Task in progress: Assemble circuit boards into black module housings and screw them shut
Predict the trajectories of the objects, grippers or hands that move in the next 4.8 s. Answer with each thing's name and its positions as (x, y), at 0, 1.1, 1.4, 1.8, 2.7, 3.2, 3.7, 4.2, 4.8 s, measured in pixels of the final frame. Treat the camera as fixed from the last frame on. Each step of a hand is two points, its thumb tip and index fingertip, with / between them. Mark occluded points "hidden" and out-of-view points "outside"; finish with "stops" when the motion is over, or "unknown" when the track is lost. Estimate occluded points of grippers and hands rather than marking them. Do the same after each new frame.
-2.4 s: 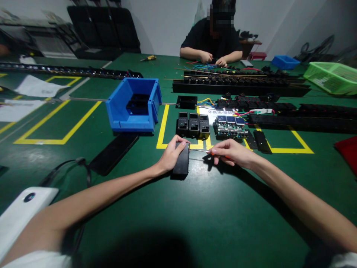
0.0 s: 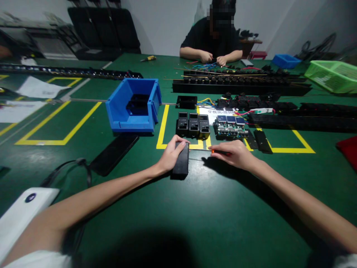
right hand: (213, 156)/(208, 151) (211, 153)/(207, 156) (211, 155)/(207, 151) (215, 155)/(209, 150) (211, 150)/(208, 155) (213, 156)/(207, 150) (213, 154)/(209, 151) (212, 146)/(208, 151) (213, 155)/(208, 150)

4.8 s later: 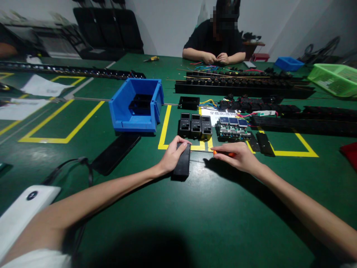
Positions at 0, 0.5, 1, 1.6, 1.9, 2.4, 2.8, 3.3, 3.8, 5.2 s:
right hand: (215, 157)/(210, 152) (217, 155)/(210, 152) (213, 153)/(208, 156) (216, 158)/(209, 153) (219, 158)/(210, 155) (216, 144)/(211, 151) (214, 155)/(210, 152) (218, 160)/(211, 155) (216, 145)/(211, 152) (219, 156)/(218, 155)

